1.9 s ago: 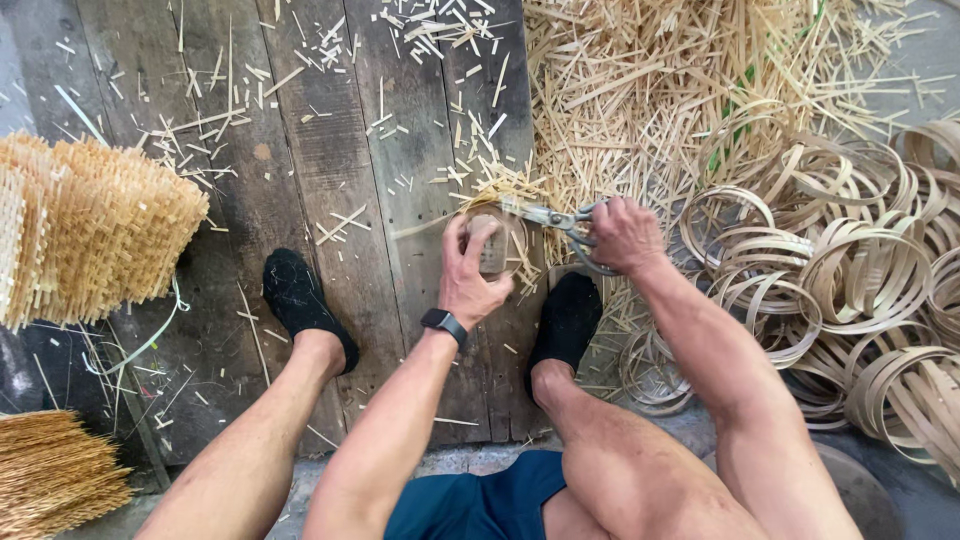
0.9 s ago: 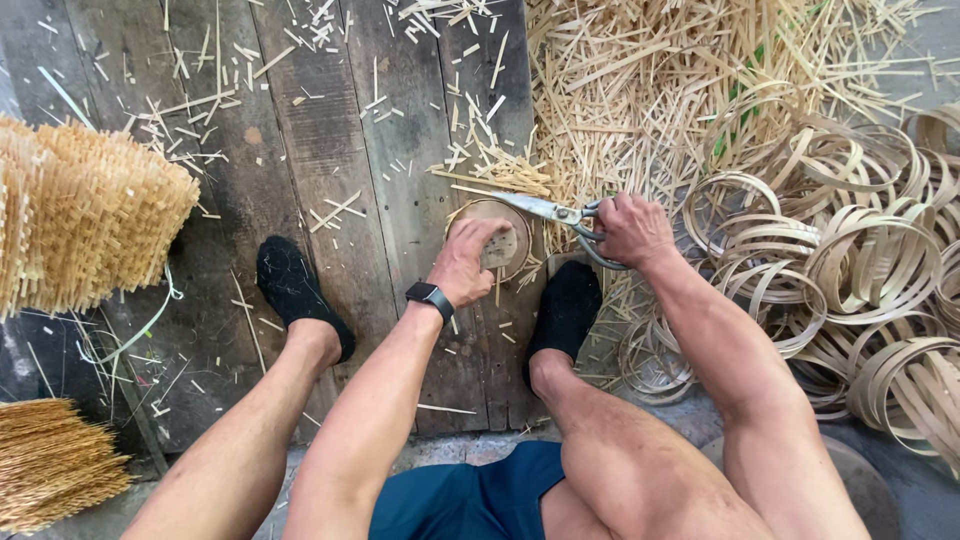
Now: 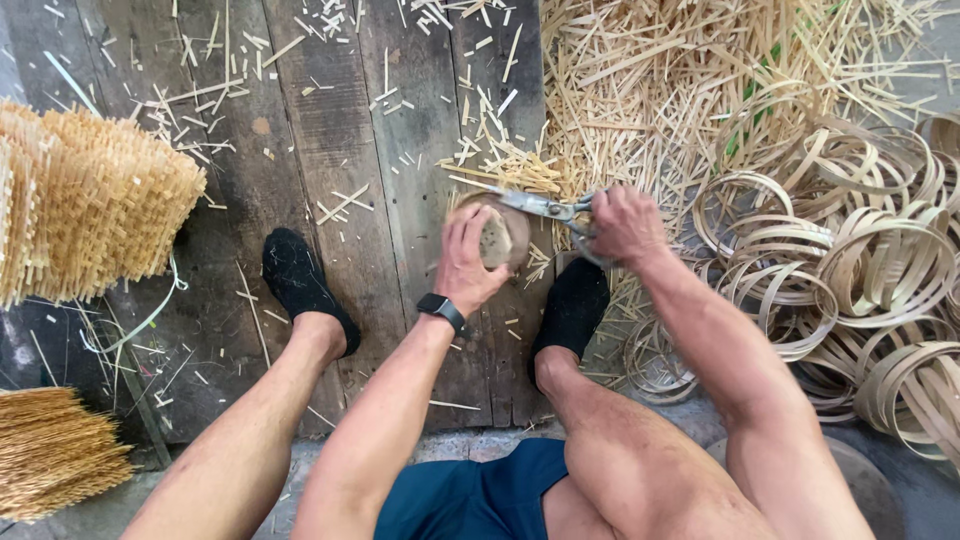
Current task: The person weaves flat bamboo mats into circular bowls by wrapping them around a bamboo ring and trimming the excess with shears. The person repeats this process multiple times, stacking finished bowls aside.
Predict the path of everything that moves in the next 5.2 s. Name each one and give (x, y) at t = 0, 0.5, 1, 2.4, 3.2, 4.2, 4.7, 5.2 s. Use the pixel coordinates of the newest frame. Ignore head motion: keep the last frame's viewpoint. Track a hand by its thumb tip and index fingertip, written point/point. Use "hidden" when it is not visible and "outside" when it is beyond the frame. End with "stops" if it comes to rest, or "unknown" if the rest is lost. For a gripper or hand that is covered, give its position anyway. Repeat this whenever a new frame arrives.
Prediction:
metal shears: (558, 210) (562, 212) (566, 206) (628, 171) stops
round wooden mold with block handle: (492, 237) (485, 235) (489, 240) (514, 253) (511, 258) (488, 234) (510, 249) (543, 242)
round woven bamboo bowl: (489, 235) (482, 237) (486, 240) (511, 254) (508, 259) (484, 237) (496, 232) (442, 239)
left hand: (501, 263)/(488, 208) (490, 254)/(474, 203) (486, 266)/(490, 214) (493, 219)/(491, 216) (494, 224)/(490, 220) (455, 253)/(462, 252) (483, 229)/(486, 216) (396, 200)/(414, 219)
right hand: (595, 223)/(610, 208) (594, 217)/(608, 208) (596, 221)/(613, 211) (543, 225)/(547, 222) (538, 230)/(542, 231) (522, 248)/(521, 253) (497, 269)/(520, 237) (562, 243)/(554, 231)

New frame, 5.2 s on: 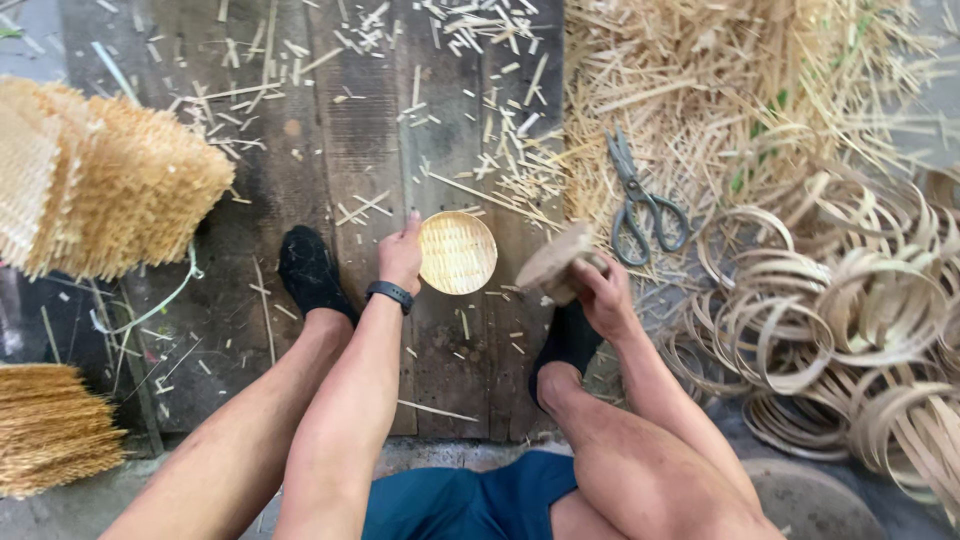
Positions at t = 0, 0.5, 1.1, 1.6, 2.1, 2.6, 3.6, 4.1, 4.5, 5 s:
round wooden mold with block handle: (558, 261) (545, 283) (533, 280) (500, 258) (499, 255) (499, 255) (499, 255) hidden hidden hidden
round woven bamboo bowl: (456, 252) (444, 296) outside outside outside outside hidden hidden hidden hidden
small stack of woven bamboo mats: hidden hidden hidden hidden (8, 152) (191, 84) (324, 172) stops
single woven bamboo mat: hidden hidden hidden hidden hidden hidden (320, 154) (488, 254) stops
left hand: (415, 211)/(430, 231) (413, 282)/(412, 280) (516, 274)/(518, 274) (228, 184)/(160, 137) (21, 210)/(15, 210) (212, 178)/(190, 160) (271, 177)/(260, 177) (449, 267)/(442, 254) stops
right hand: (577, 263)/(569, 251) (559, 285)/(556, 281) (565, 280)/(545, 266) (542, 270)/(536, 265) (559, 272)/(550, 271) (557, 268)/(547, 266) (556, 266)/(548, 264) (530, 261)/(536, 254) (527, 263)/(535, 260) (529, 264)/(539, 261)

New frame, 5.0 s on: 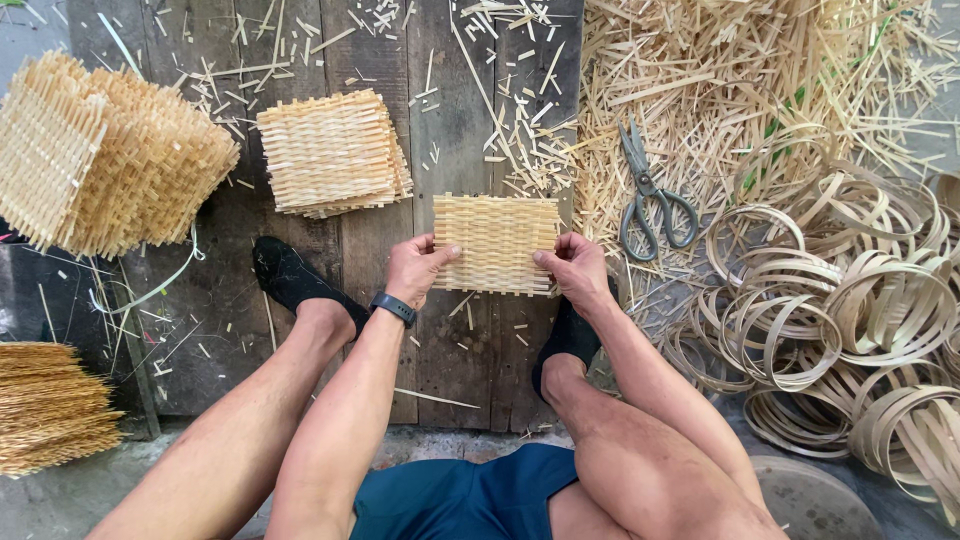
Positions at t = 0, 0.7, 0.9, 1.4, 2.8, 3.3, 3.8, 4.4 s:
left hand: (457, 249)/(454, 239) (459, 251)/(453, 243) (460, 251)/(454, 243) (458, 252)/(447, 236) (492, 287)/(485, 285) (488, 288)/(487, 284) (507, 307)/(503, 301) (506, 200)/(538, 200)
right hand: (537, 255)/(547, 253) (531, 255)/(538, 231) (530, 249)/(536, 226) (538, 246)/(541, 243) (528, 248)/(544, 249) (528, 246)/(541, 243) (720, 182)/(732, 166) (610, 309)/(595, 299)

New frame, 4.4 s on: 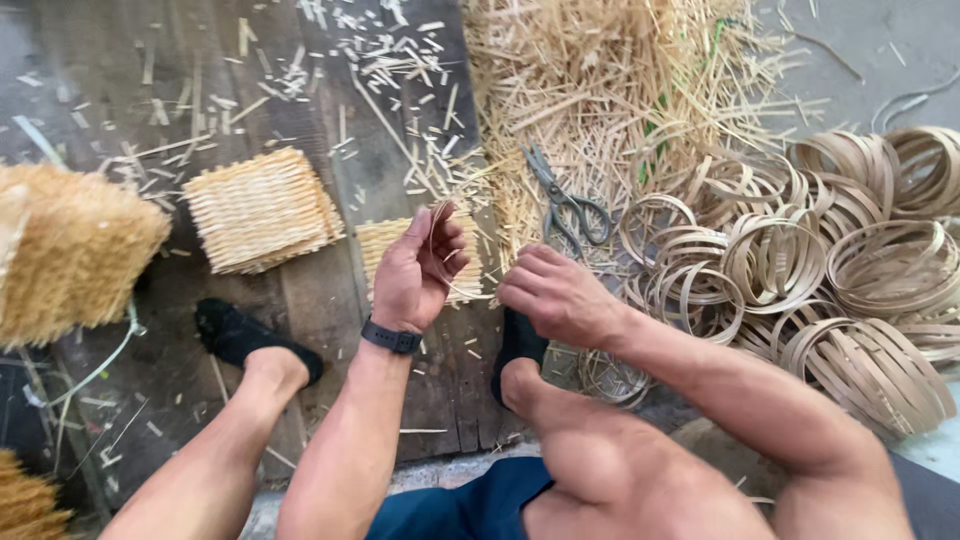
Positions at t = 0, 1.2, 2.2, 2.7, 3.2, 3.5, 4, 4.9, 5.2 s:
bamboo ring: (477, 247) (462, 381) (420, 281) (426, 302) (425, 288) (418, 278) (425, 273) (430, 247) (432, 246)
left hand: (419, 218)/(448, 214) (369, 240)/(406, 318) (360, 233)/(357, 266) (382, 246)/(375, 272) (370, 243)/(367, 277) (359, 238)/(362, 272) (373, 237)/(378, 261) (389, 251)/(382, 247) (391, 249)/(384, 243)
right hand: (528, 297)/(512, 290) (437, 317)/(413, 316) (466, 212)/(494, 260) (452, 230)/(487, 260) (463, 221)/(492, 252) (464, 218)/(486, 253) (462, 219)/(472, 248) (467, 236)/(470, 229) (468, 230)/(472, 224)

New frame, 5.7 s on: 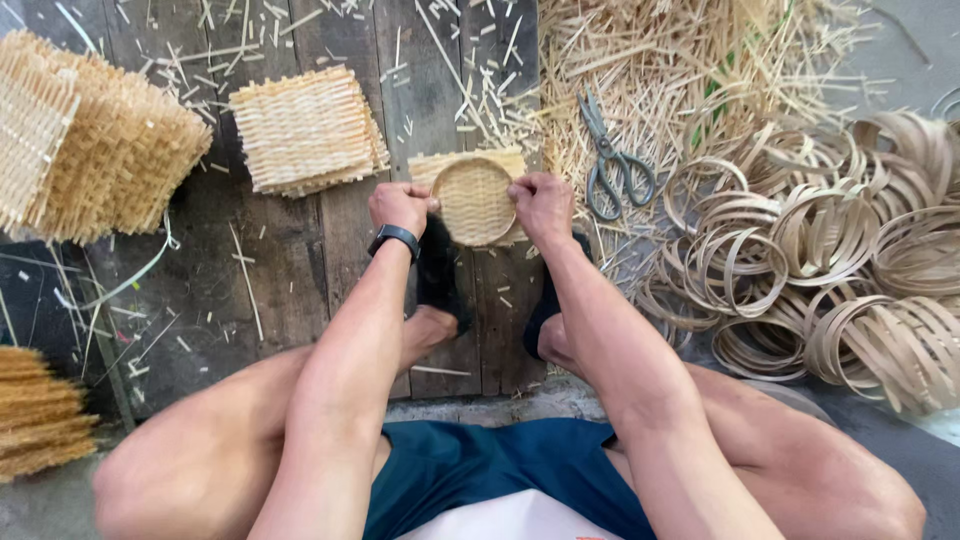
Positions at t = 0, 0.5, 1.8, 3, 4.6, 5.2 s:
round wooden mold with block handle: hidden hidden (573, 240) (573, 240) (501, 194) (494, 195)
single woven bamboo mat: (473, 198) (483, 198) (485, 192) (486, 206) (510, 192) (511, 168)
bamboo ring: (473, 201) (479, 202) (478, 204) (481, 215) (496, 189) (487, 195)
left hand: (433, 204)/(425, 196) (471, 160)/(471, 159) (473, 164)/(472, 162) (445, 201)/(431, 195) (477, 204)/(485, 180) (511, 224)/(478, 172)
right hand: (512, 189)/(516, 185) (512, 194)/(517, 190) (480, 237)/(478, 252) (452, 168)/(475, 170) (640, 152)/(625, 174) (617, 210)/(637, 186)

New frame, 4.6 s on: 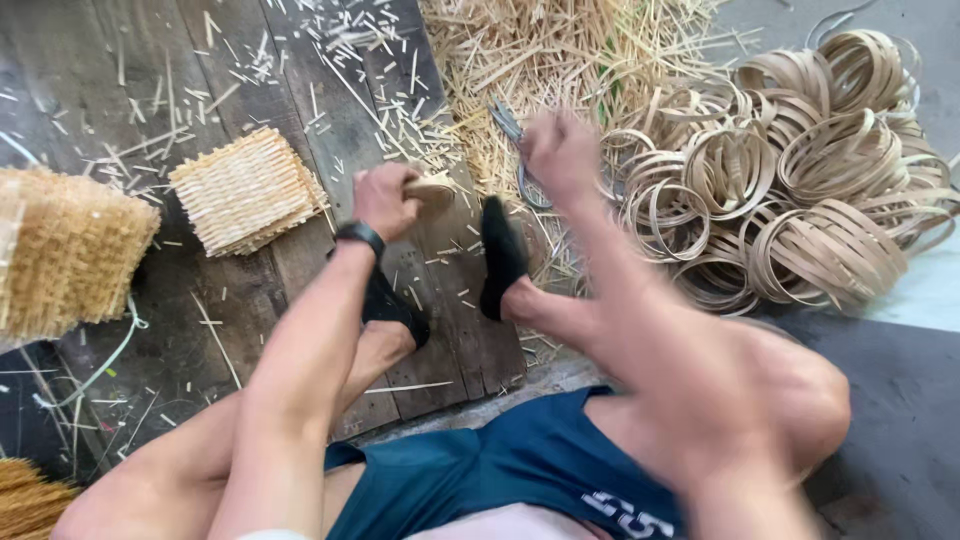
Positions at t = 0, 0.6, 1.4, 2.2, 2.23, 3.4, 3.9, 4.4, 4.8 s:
metal shears: (518, 147) (540, 152) (552, 162) (519, 177) (516, 174) (513, 170) (510, 169) (502, 170) (502, 172)
round wooden mold with block handle: (429, 195) (420, 197) (436, 168) (457, 167) (459, 168) (463, 172) (463, 180) (460, 177) (455, 177)
single woven bamboo mat: (427, 189) (415, 190) (433, 163) (453, 156) (455, 157) (458, 171) (460, 178) (456, 176) (452, 174)
bamboo ring: (427, 192) (416, 199) (433, 170) (455, 166) (457, 165) (458, 175) (460, 180) (456, 177) (452, 178)
left hand: (413, 210)/(416, 186) (446, 220)/(401, 180) (456, 199)/(416, 146) (480, 187)/(431, 152) (482, 188)/(435, 151) (451, 203)/(462, 152) (482, 207)/(477, 158) (470, 205)/(451, 151) (469, 207)/(462, 154)
right hand: (531, 126)/(526, 148) (554, 188)/(567, 162) (568, 175)/(576, 173) (524, 202)/(549, 179) (523, 202)/(546, 177) (537, 180)/(553, 165) (540, 174)/(552, 161) (531, 176)/(547, 167) (529, 185)/(546, 170)

